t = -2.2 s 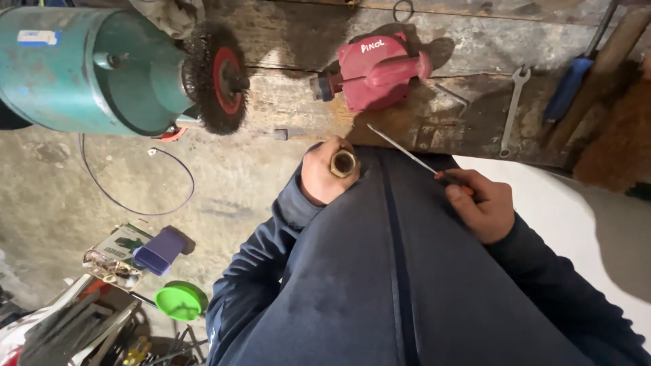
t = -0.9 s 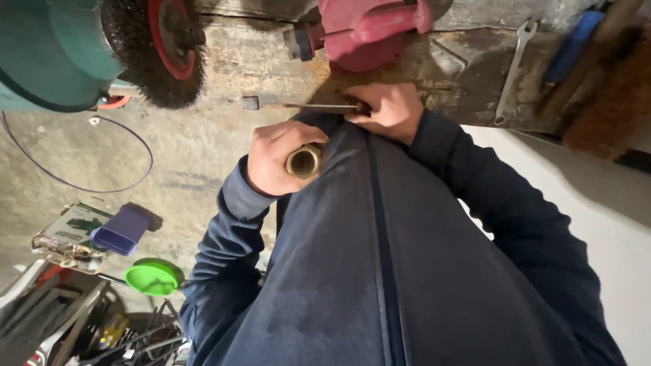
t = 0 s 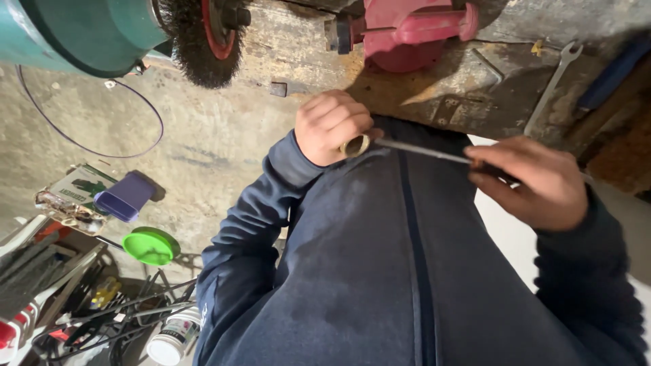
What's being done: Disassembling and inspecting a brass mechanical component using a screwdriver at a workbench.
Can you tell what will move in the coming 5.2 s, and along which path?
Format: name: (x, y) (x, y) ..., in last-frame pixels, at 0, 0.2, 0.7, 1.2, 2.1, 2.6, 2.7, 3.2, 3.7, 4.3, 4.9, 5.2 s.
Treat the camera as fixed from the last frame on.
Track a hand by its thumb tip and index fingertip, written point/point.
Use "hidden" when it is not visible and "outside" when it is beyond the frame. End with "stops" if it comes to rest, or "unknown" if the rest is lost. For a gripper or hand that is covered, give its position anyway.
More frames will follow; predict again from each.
brass pipe fitting: (354, 145) (353, 133) (356, 123) (357, 133) (365, 132) (363, 136) (362, 137) (361, 138) (360, 142) (358, 142) (354, 130) (358, 132)
screwdriver with black and orange handle: (460, 160) (446, 159) (438, 149) (424, 152) (418, 151) (419, 154) (419, 155) (408, 156) (404, 164) (406, 166) (410, 170) (414, 166)
left hand: (381, 132)/(367, 119) (383, 126)/(361, 110) (353, 126)/(370, 90) (358, 129)/(368, 118) (367, 129)/(372, 121) (361, 131)/(372, 119) (360, 131)/(372, 120) (361, 125)/(369, 117) (359, 131)/(366, 121) (361, 132)/(367, 121) (353, 124)/(362, 113) (357, 123)/(368, 112)
right hand: (478, 171)/(478, 142) (476, 184)/(457, 159) (467, 170)/(453, 152) (458, 174)/(435, 155) (454, 175)/(425, 154) (453, 176)/(426, 157) (451, 175)/(427, 156) (443, 183)/(414, 162) (435, 193)/(406, 166) (428, 193)/(409, 167) (432, 195)/(418, 171) (440, 192)/(422, 168)

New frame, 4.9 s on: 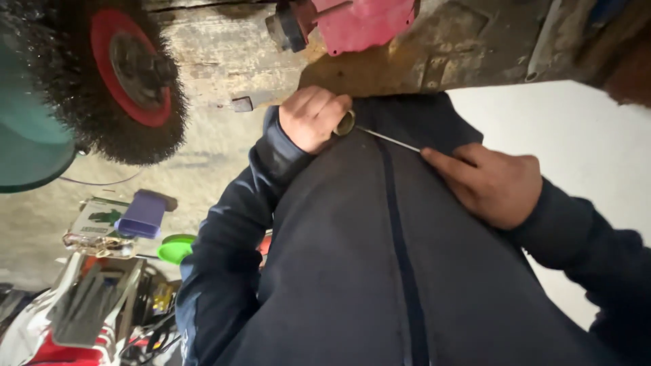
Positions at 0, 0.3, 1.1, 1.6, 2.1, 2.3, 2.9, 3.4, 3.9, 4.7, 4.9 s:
brass pipe fitting: (343, 122) (347, 124) (348, 127) (350, 125) (347, 124) (348, 120) (348, 121) (344, 116) (341, 112) (309, 121) (305, 109)
screwdriver with black and orange handle: (417, 150) (420, 145) (404, 137) (407, 136) (405, 139) (407, 139) (406, 142) (398, 146) (421, 149) (406, 146) (400, 140)
left hand: (340, 114)/(347, 101) (344, 113)/(352, 99) (349, 109)/(351, 101) (349, 113)/(355, 98) (350, 107)/(354, 96) (347, 102)/(353, 90) (344, 118)/(356, 101) (348, 117)/(355, 102) (340, 108)/(346, 92) (327, 114)/(315, 99) (325, 107)/(308, 86)
right hand: (447, 172)/(426, 150) (456, 168)/(429, 147) (446, 165)/(408, 142) (440, 160)/(411, 138) (436, 161)/(412, 139) (433, 164)/(410, 138) (436, 165)/(411, 144) (441, 170)/(405, 148) (435, 178)/(422, 150) (431, 162)/(416, 139) (424, 159)/(410, 134)

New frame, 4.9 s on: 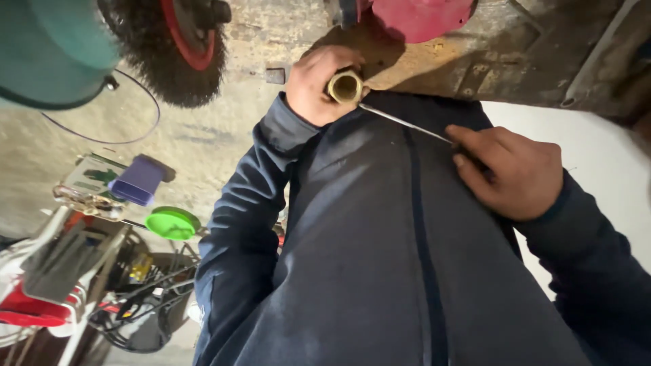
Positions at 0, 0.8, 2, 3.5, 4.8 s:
brass pipe fitting: (346, 87) (357, 77) (367, 89) (367, 92) (379, 92)
screwdriver with black and orange handle: (437, 136) (437, 121) (397, 94) (436, 132) (425, 120)
left hand: (365, 90)/(355, 64) (374, 76)/(361, 49) (380, 86)/(377, 70) (380, 107)/(377, 70) (389, 103)/(390, 70)
right hand: (458, 159)/(450, 131) (465, 148)/(450, 123) (443, 125)/(412, 89) (459, 169)/(446, 133) (469, 178)/(428, 121)

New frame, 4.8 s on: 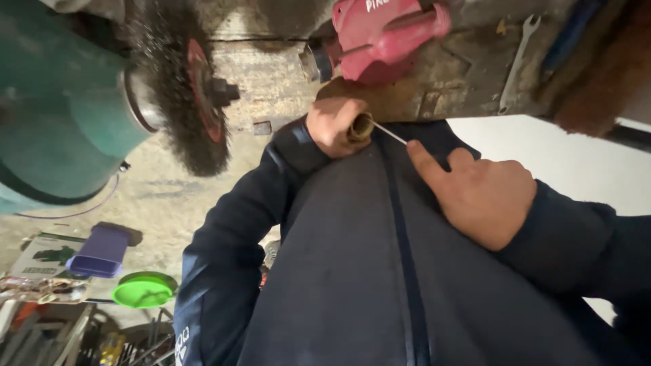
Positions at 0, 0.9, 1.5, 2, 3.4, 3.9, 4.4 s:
screwdriver with black and orange handle: (405, 142) (409, 124) (423, 125) (438, 140) (423, 141) (412, 133) (411, 122)
left hand: (368, 135)/(366, 108) (368, 135)/(369, 118) (367, 133)/(372, 113) (376, 135)/(367, 105) stops
right hand: (450, 184)/(407, 143) (475, 136)/(413, 129) (489, 116)/(432, 115) (474, 168)/(445, 136) (454, 181)/(424, 142) (456, 170)/(415, 131) (466, 149)/(410, 123)

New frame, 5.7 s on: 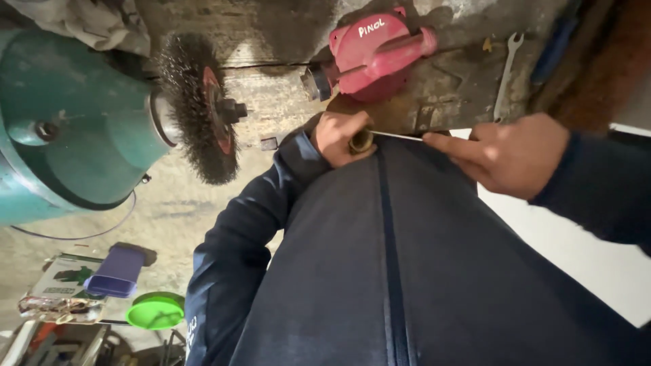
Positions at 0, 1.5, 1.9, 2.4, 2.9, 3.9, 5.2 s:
screwdriver with black and orange handle: (420, 139) (386, 143) (377, 145) (394, 129) (398, 120) (469, 148) (425, 159)
left hand: (372, 150)/(369, 128) (363, 147)/(359, 115) (364, 141)/(357, 126) (372, 141)/(363, 120) (370, 137)/(362, 115) (361, 141)/(356, 125) (366, 138)/(365, 99)
right hand: (456, 161)/(425, 140) (429, 172)/(389, 138) (422, 182)/(382, 145) (456, 137)/(408, 131) (435, 127)/(396, 119) (495, 160)/(460, 145) (442, 177)/(438, 158)

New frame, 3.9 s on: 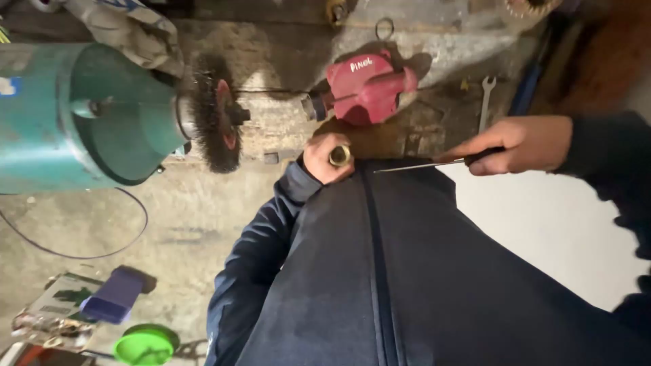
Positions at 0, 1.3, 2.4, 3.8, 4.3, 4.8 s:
brass pipe fitting: (340, 156) (349, 148) (349, 157) (337, 166) (343, 163) (348, 172)
screwdriver with black and orange handle: (446, 163) (407, 172) (395, 167) (393, 182) (387, 173) (387, 178)
left hand: (351, 160)/(347, 145) (354, 155)/(352, 119) (356, 156)/(352, 138) (347, 168)/(343, 154) (351, 162)/(348, 144) (352, 177)/(353, 159)
right hand: (469, 172)/(439, 161) (423, 188)/(419, 171) (411, 187)/(399, 167) (412, 201)/(398, 181) (415, 199)/(392, 172) (420, 202)/(391, 179)

